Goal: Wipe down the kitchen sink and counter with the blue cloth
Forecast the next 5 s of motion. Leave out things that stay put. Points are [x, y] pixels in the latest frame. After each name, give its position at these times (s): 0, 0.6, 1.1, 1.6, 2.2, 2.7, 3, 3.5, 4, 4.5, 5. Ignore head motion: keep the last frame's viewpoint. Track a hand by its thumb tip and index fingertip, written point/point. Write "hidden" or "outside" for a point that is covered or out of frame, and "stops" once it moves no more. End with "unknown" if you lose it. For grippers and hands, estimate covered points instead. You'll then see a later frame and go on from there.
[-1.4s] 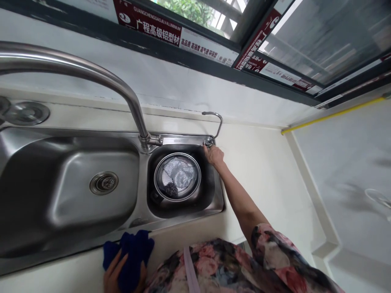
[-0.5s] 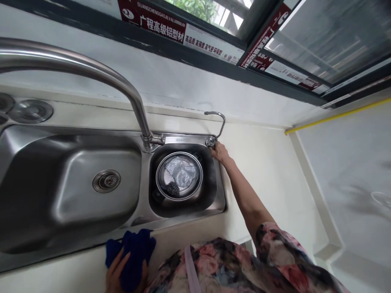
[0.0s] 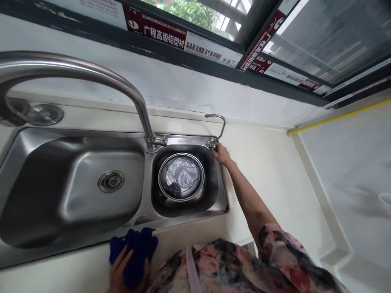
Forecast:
small thin gooseneck faucet: [224, 122] [223, 124] [224, 127] [224, 129] [223, 127] [223, 127] [221, 127] [221, 128] [222, 130] [224, 130] [225, 128]
right hand: [212, 151]/[213, 148] [213, 150]/[213, 147] [215, 150]/[215, 147] [217, 150]/[214, 146] [211, 150]/[215, 141] [211, 147]/[217, 141] [211, 145]/[215, 146] [212, 146]/[215, 145] [212, 147]/[215, 145] [214, 149]/[215, 140] [214, 144]/[216, 149]

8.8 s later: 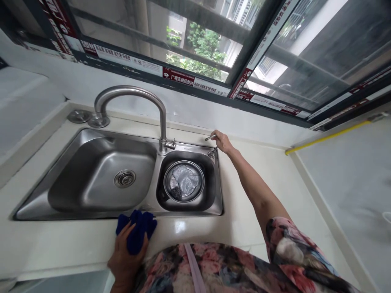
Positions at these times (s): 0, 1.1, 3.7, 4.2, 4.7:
blue cloth: [137, 229] hidden [128, 241] stops
small thin gooseneck faucet: [215, 137] [221, 132] [225, 128] [220, 127] [215, 135]
right hand: [215, 140]/[210, 137] [181, 214]/[178, 196] [214, 149]/[212, 155] [219, 120]/[214, 124] [213, 126]/[210, 136]

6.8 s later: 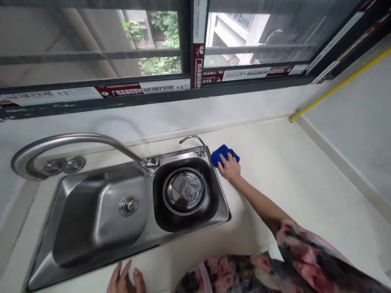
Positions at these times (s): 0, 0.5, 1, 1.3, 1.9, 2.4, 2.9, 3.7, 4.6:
blue cloth: [224, 157] [214, 138] [221, 163] [233, 198] [223, 175] [213, 137] [223, 170] [287, 182] [225, 174]
left hand: [135, 271]/[129, 261] [131, 274]/[125, 266] [130, 270]/[119, 262] [129, 262]/[120, 256] [134, 262]/[120, 258] [133, 264]/[122, 260] [135, 263]/[123, 257] [137, 259]/[124, 254] [137, 260]/[125, 253]
right hand: [219, 163]/[220, 154] [208, 140]/[209, 131] [216, 170]/[211, 162] [231, 209]/[222, 200] [218, 182]/[213, 175] [208, 138]/[208, 134] [218, 177]/[214, 169] [279, 186]/[281, 177] [220, 185]/[217, 175]

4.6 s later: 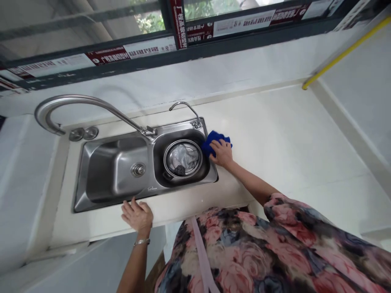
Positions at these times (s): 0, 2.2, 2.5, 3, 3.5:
blue cloth: [216, 144] [284, 137] [241, 136] [243, 182] [313, 156]
left hand: [140, 203]/[132, 198] [141, 204]/[134, 199] [141, 203]/[133, 199] [140, 201]/[132, 198] [152, 197]/[149, 191]
right hand: [210, 154]/[209, 145] [269, 137]/[279, 129] [231, 144]/[235, 133] [243, 193]/[238, 184] [296, 151]/[306, 150]

